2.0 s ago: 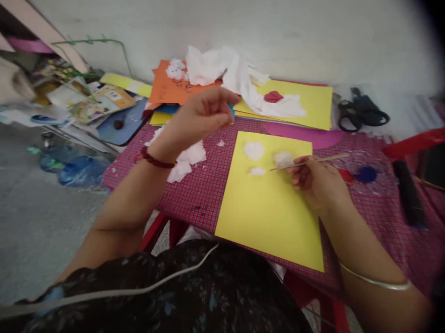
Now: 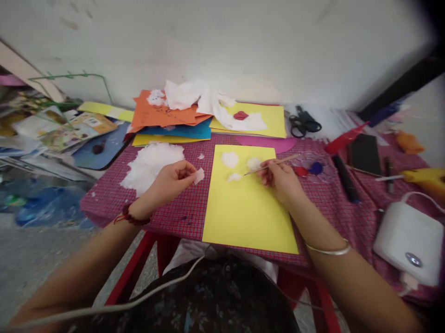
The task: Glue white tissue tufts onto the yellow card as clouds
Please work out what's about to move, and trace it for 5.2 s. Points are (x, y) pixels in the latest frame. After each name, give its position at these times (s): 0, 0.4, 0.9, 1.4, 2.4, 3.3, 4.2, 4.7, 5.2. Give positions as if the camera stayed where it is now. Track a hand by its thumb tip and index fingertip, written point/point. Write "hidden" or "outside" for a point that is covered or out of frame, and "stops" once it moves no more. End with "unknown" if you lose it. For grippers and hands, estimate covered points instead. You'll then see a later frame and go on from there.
thin wooden stick: (272, 165) (266, 171) (259, 172) (263, 168) (251, 184) (275, 163) (261, 168) (270, 164) (258, 169)
small white tissue piece: (199, 176) (226, 171) (226, 175) (231, 179) (235, 177) stops
left hand: (197, 177)/(196, 177) (223, 171)/(224, 172) (225, 176)/(224, 175) (229, 177)/(230, 178) (233, 169)/(233, 175) (228, 172)/(234, 173) (228, 176)/(230, 178) stops
right hand: (266, 160)/(265, 166) (256, 169)/(256, 174) (248, 171)/(248, 174) (255, 165)/(254, 169) (240, 183)/(239, 184) (266, 162)/(263, 168) (252, 167)/(253, 173) (261, 162)/(261, 169) (248, 167)/(249, 172)

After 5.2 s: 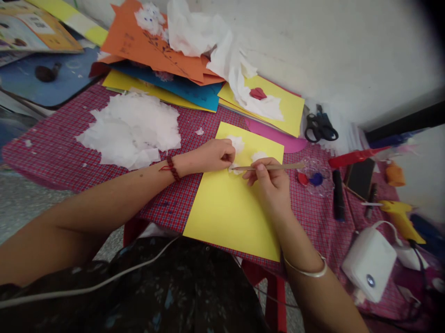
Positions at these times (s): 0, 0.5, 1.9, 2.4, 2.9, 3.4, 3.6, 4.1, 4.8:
thin wooden stick: (268, 167) (279, 163) (280, 165) (282, 165) (279, 166) (275, 167) (275, 166) (276, 165) (274, 172)
small white tissue piece: hidden hidden hidden hidden (203, 152) (235, 147) (227, 156) (237, 169) (234, 171)
left hand: (226, 160)/(229, 165) (227, 163)/(228, 167) (154, 158)/(152, 157) (142, 153)/(142, 160) (204, 155)/(201, 146) (234, 152)/(231, 151) (226, 156)/(224, 158) (233, 171)/(230, 172) (239, 166)/(238, 169)
right hand: (258, 163)/(255, 168) (272, 156)/(268, 163) (270, 163)/(268, 165) (270, 163)/(268, 165) (275, 160)/(270, 165) (268, 161)/(262, 169) (268, 159)/(263, 166) (273, 157)/(267, 164) (260, 168)/(255, 173)

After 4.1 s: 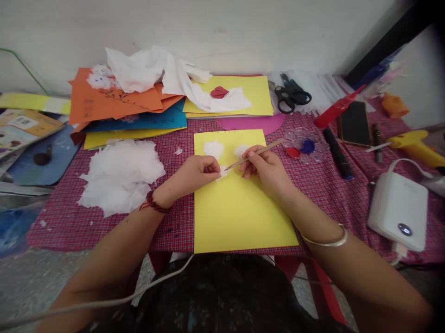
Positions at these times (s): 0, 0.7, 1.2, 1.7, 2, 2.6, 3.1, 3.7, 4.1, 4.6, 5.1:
thin wooden stick: (254, 154) (252, 163) (241, 173) (256, 154) (257, 154) (258, 157) (252, 160) (253, 158) (256, 159) (247, 171) (233, 192)
small white tissue piece: hidden hidden hidden hidden hidden hidden (200, 176) (216, 178) (216, 178) (216, 175) (203, 179)
left hand: (219, 175)/(218, 177) (223, 169)/(224, 172) (215, 160)/(217, 165) (198, 143)/(200, 144) (123, 174)/(125, 173) (142, 191)/(145, 194) (206, 173)/(205, 175) (213, 178)/(218, 179) (208, 178)/(215, 173) (211, 174)/(216, 170) (202, 177)/(205, 178)
right hand: (247, 149)/(247, 156) (238, 164)/(237, 171) (229, 172)/(229, 176) (250, 147)/(250, 157) (248, 153)/(246, 159) (246, 153)/(246, 160) (239, 160)/(241, 165) (242, 154)/(244, 160) (245, 157)/(244, 163) (233, 173)/(231, 177) (225, 189)/(224, 193)

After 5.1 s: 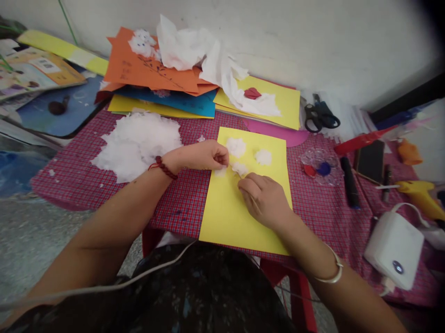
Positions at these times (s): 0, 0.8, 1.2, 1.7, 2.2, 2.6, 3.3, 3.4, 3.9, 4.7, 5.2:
thin wooden stick: (250, 191) (288, 162) (300, 164) (281, 165) (284, 164) (286, 164) (285, 166) (284, 166) (279, 166) (280, 162) (282, 164)
small white tissue piece: (221, 171) (238, 174) (248, 175) (240, 169) stops
left hand: (222, 169)/(224, 171) (238, 173)/(239, 172) (245, 173)/(245, 171) (244, 157)/(240, 160) (229, 158)/(233, 160) (229, 173)/(236, 172) (234, 167)/(233, 171) (239, 165)/(233, 171) (234, 167)/(233, 168) (234, 164)/(235, 168) (142, 157)/(148, 160)
right hand: (243, 186)/(240, 190) (288, 153)/(279, 164) (294, 153)/(284, 166) (269, 160)/(267, 168) (277, 156)/(272, 165) (281, 153)/(275, 164) (276, 159)/(270, 167) (275, 159)/(270, 167) (269, 161)/(264, 168) (278, 155)/(275, 161) (274, 161)/(273, 163)

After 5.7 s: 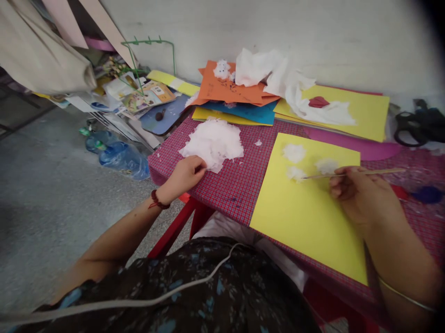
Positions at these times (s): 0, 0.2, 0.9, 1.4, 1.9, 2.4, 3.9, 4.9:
small white tissue piece: hidden hidden (289, 165) (293, 166) (299, 174) (300, 175) (300, 174) (295, 172)
left hand: (203, 169)/(206, 171) (203, 167)/(206, 169) (285, 163)/(283, 165) (291, 162)/(290, 164) (294, 175)/(295, 176) (294, 173)/(295, 173) (289, 165)/(297, 166) (214, 165)/(217, 166)
right hand: (342, 170)/(339, 172) (341, 170)/(339, 172) (345, 166)/(338, 174) (334, 172)/(330, 181) (353, 163)/(346, 173) (342, 173)/(333, 181) (356, 165)/(348, 173) (347, 167)/(349, 172)

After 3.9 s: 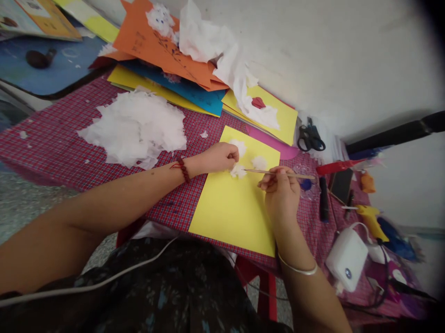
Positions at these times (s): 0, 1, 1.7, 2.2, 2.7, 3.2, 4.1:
thin wooden stick: (280, 173) (276, 173) (276, 180) (276, 176) (282, 179) (265, 182) (283, 173)
small white tissue piece: hidden hidden (250, 166) (239, 177) (237, 177) (238, 172) (239, 171)
left hand: (230, 163)/(236, 164) (141, 160)/(147, 162) (247, 161)/(249, 159) (237, 178)/(236, 178) (241, 171)/(240, 173) (243, 163)/(241, 166) (240, 161)/(238, 167)
right hand: (277, 168)/(272, 173) (271, 167)/(272, 171) (271, 174)/(263, 180) (271, 170)/(263, 175) (275, 173)/(266, 180) (256, 179)/(251, 183) (285, 166)/(277, 173)

